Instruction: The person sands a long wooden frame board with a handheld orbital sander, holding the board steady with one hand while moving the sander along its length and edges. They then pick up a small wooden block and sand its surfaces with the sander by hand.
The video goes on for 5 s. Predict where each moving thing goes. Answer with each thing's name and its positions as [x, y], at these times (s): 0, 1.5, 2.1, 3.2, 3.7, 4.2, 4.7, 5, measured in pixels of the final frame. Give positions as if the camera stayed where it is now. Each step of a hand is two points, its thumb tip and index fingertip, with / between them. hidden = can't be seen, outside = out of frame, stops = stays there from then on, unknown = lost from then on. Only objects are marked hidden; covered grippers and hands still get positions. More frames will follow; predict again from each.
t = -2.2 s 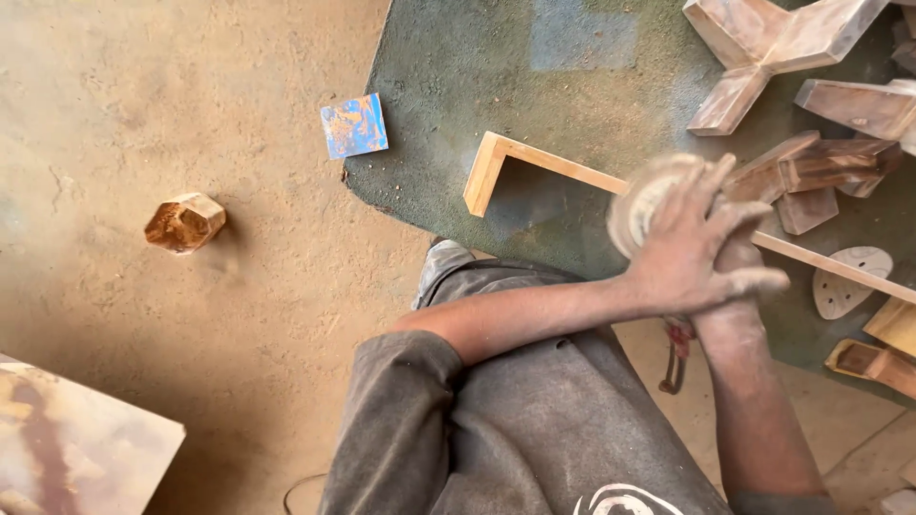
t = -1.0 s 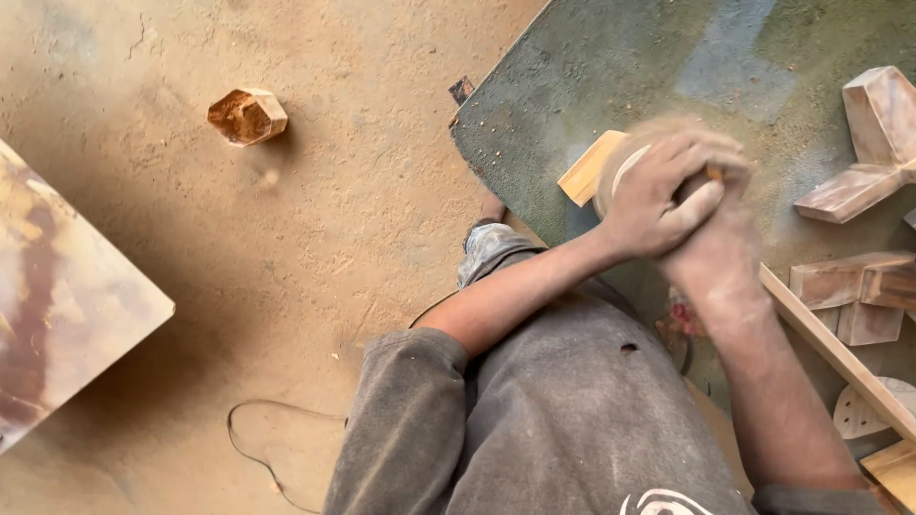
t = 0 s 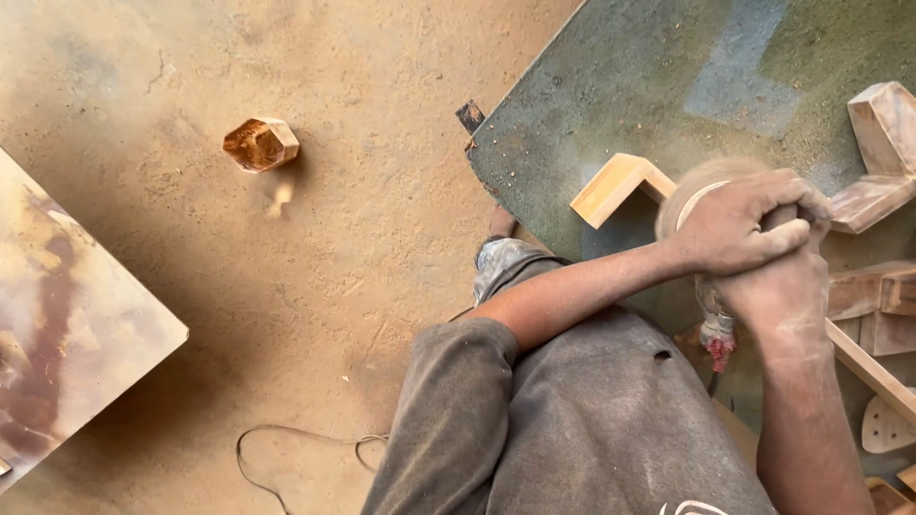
orange and grey orbital sander: [737, 222] [766, 299] [751, 270] [793, 197] [823, 349] [610, 221] [676, 148] [603, 219]
long wooden frame board with short ends: [837, 340] [865, 328] [854, 356] [792, 331] [748, 308] [760, 321] [742, 326] [772, 335]
left hand: [797, 223]/[819, 212] [683, 114]/[703, 78] [604, 181]/[609, 151] [597, 184]/[599, 159] [598, 222]/[597, 177] [582, 205]/[587, 170] [601, 199]/[603, 166] [600, 211]/[603, 172]
right hand: [710, 245]/[774, 180] [739, 314]/[828, 287] [723, 295]/[809, 247] [760, 211]/[856, 161] [789, 358]/[883, 350] [597, 249]/[623, 191] [660, 181]/[699, 108] [605, 248]/[612, 197]

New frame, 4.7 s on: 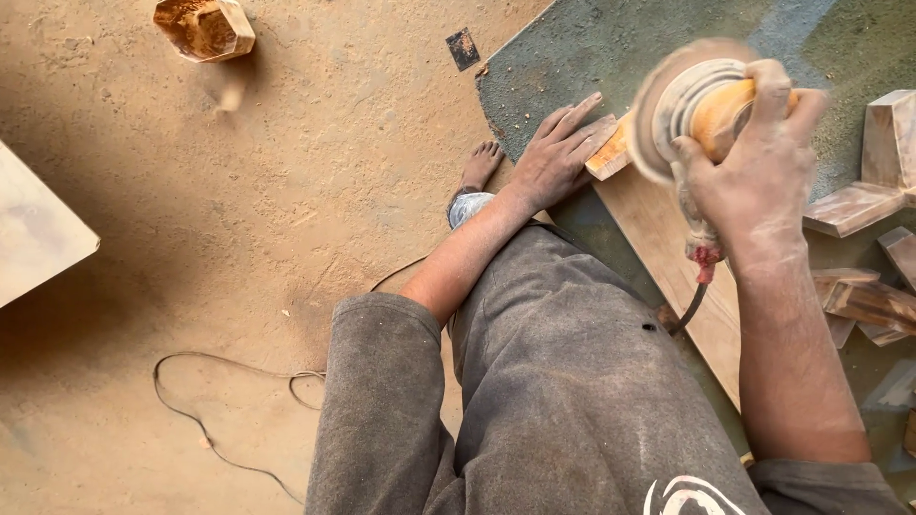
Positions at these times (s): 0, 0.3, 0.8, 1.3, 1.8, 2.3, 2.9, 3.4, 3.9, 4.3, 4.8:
orange and grey orbital sander: [711, 114] [616, 180] [705, 120] [783, 274] [677, 416] [732, 510] [767, 474] [768, 484] [766, 478] [796, 465] [750, 490]
long wooden frame board with short ends: [704, 308] [729, 320] [700, 307] [713, 321] [705, 325] [685, 309] [697, 315] [700, 315] [702, 319] [700, 308] [696, 310]
left hand: [603, 160]/[615, 123] [603, 172]/[616, 129] [600, 165]/[617, 127] [592, 170]/[618, 131] [580, 159]/[622, 102] [508, 150]/[522, 80] [688, 350]/[728, 317] [688, 349]/[723, 317] [691, 350]/[730, 320] [690, 348]/[727, 314] [685, 347]/[722, 310]
right hand: [682, 149]/[753, 72] [609, 212]/[633, 157] [687, 166]/[758, 104] [750, 286]/[834, 279] [662, 410]/[711, 438] [713, 499]/outside [748, 470]/[792, 485] [745, 477]/[793, 496] [741, 472]/[790, 489] [771, 463]/[825, 479] [729, 484]/[778, 508]

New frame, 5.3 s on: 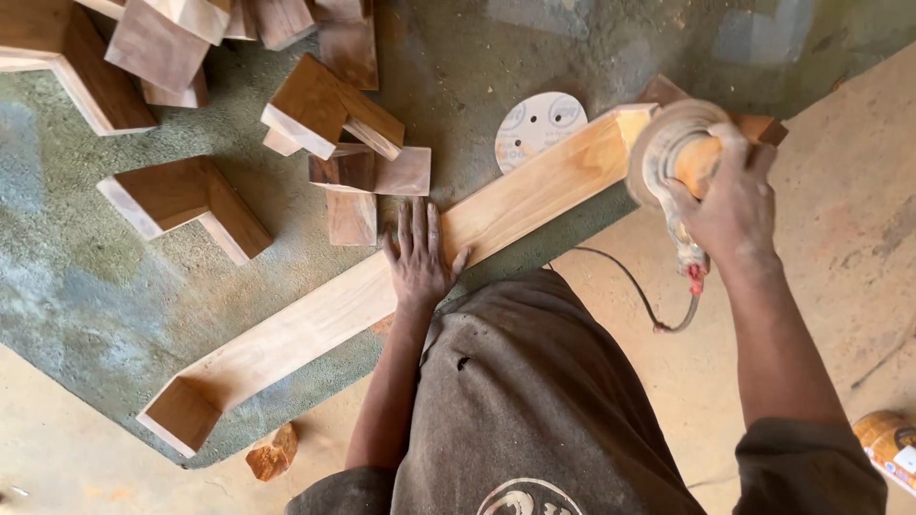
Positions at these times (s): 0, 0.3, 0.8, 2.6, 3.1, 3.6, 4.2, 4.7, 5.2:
orange and grey orbital sander: [687, 160] [672, 115] [713, 221] hidden hidden [562, 282] [574, 280] [584, 221] [525, 171]
long wooden frame board with short ends: [401, 265] [392, 276] [402, 260] [406, 248] [364, 239] [376, 235] outside hidden hidden
left hand: [470, 246]/[428, 203] [475, 245]/[432, 200] [470, 239]/[427, 195] [372, 294]/[353, 250] [354, 259]/[340, 251] [304, 292]/[302, 290] outside unknown
right hand: [668, 191]/[722, 126] [655, 148]/[709, 73] [687, 239]/[751, 192] unknown

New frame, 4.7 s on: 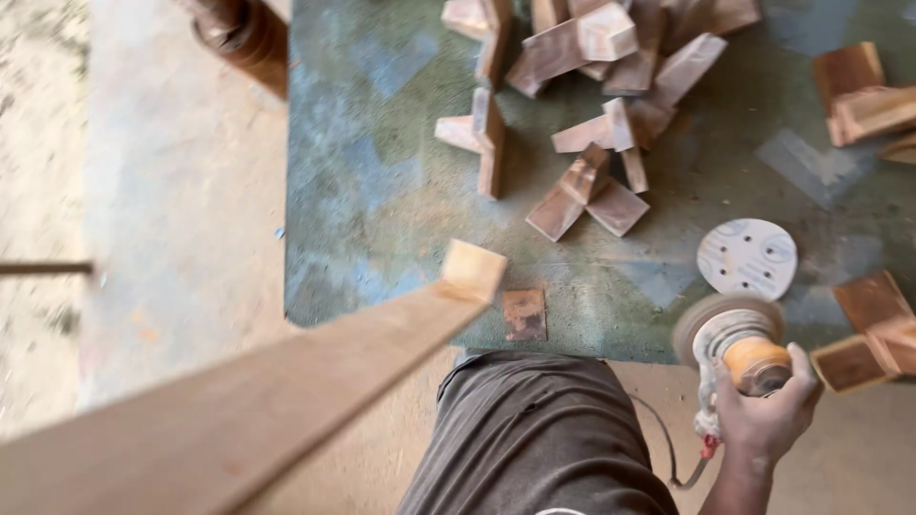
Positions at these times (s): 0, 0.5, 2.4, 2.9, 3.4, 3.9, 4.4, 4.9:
orange and grey orbital sander: [741, 351] [711, 281] outside [807, 466] [754, 427] outside [730, 466] [701, 467]
long wooden frame board with short ends: hidden hidden [523, 314] [387, 494] outside [520, 447] [545, 400] [553, 394]
right hand: [716, 366]/[787, 358] [698, 306]/[751, 278] outside [769, 475]/[836, 475] [745, 506]/[769, 485] outside [716, 487]/[778, 465] [685, 494]/[752, 471]

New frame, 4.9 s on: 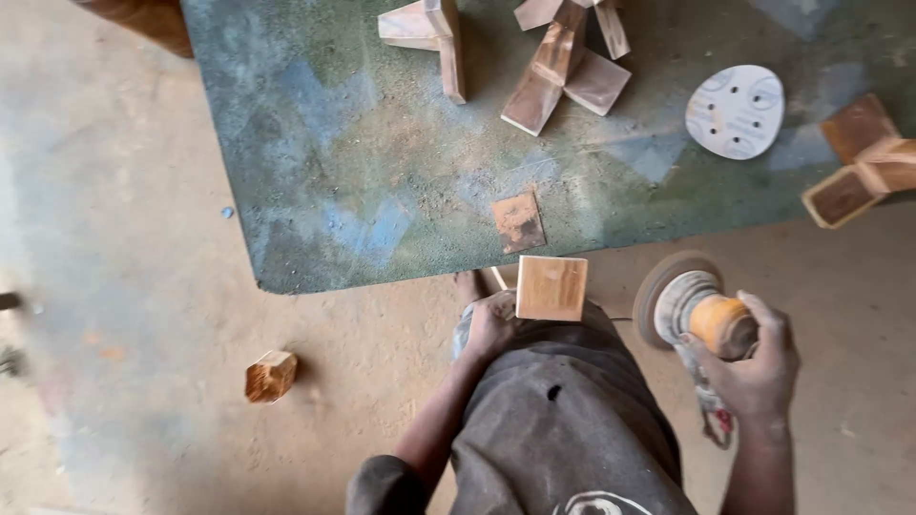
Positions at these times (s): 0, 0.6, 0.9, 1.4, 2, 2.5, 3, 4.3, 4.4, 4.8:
orange and grey orbital sander: [701, 315] [601, 306] [571, 287] [596, 293] [557, 281] [542, 269] [561, 278] [530, 262] [526, 253] [541, 266]
long wooden frame board with short ends: [550, 290] [553, 292] [535, 282] [536, 274] [530, 266] [530, 286] [538, 270] [530, 295] [529, 297] [533, 288]
left hand: [528, 313]/[528, 302] [527, 313]/[538, 302] [523, 305]/[526, 293] [513, 304]/[498, 268] [509, 293]/[510, 277] [515, 296]/[514, 278] [516, 301]/[514, 283] [514, 300]/[513, 278] [513, 301]/[511, 280] [508, 302]/[507, 284]
right hand: [690, 342]/[749, 303] [593, 331]/[628, 283] [567, 315]/[587, 263] [585, 318]/[621, 273] [555, 310]/[562, 251] [541, 303]/[546, 248] [562, 312]/[570, 255] [534, 295]/[537, 237] [528, 286]/[531, 227] [537, 299]/[544, 240]

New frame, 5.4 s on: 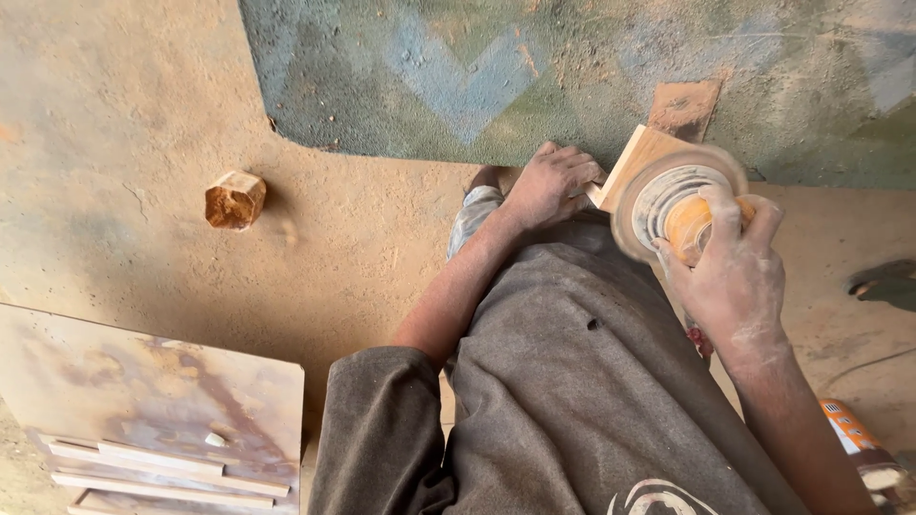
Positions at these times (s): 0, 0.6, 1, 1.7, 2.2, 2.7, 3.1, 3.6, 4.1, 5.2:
orange and grey orbital sander: [687, 215] [690, 195] [656, 169] [700, 209] [623, 202] [653, 234] [627, 224] [671, 226] [685, 227] [658, 210]
long wooden frame board with short ends: [630, 175] [616, 176] [622, 171] [631, 163] [672, 144] [657, 163] stops
left hand: [592, 197]/[600, 178] [589, 195]/[599, 177] [588, 196]/[600, 169] [588, 193]/[595, 172] [571, 189]/[572, 159] [619, 268]/[626, 227] [632, 329]/[668, 275] [708, 270]/[725, 239] [699, 256]/[712, 224] [693, 238]/[697, 199]
right hand: [659, 251]/[717, 187] [668, 237]/[726, 167] [632, 215]/[685, 154] [677, 252]/[722, 192] [616, 237]/[630, 187] [625, 253]/[645, 226] [597, 251]/[620, 226] [634, 248]/[680, 217] [660, 261]/[706, 224] [647, 245]/[683, 196]

